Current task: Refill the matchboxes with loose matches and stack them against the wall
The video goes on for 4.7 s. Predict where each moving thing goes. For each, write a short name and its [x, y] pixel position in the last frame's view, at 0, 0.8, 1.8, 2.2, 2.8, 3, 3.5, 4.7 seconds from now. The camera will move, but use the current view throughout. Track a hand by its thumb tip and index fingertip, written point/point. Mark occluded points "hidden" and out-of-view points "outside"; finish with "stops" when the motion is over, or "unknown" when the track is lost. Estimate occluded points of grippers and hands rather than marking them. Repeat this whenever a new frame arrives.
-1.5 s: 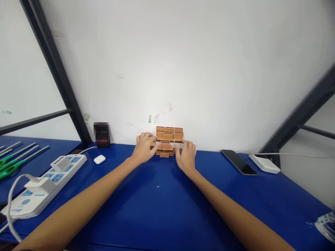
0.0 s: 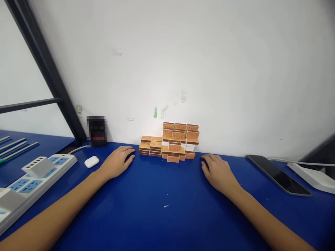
right hand: [203, 161]/[201, 158] [203, 162]/[201, 158] [203, 162]/[202, 159] [203, 162]/[202, 159] [203, 162]/[202, 158] [203, 162]/[202, 158] [203, 162]/[202, 159] [162, 157]/[162, 151]

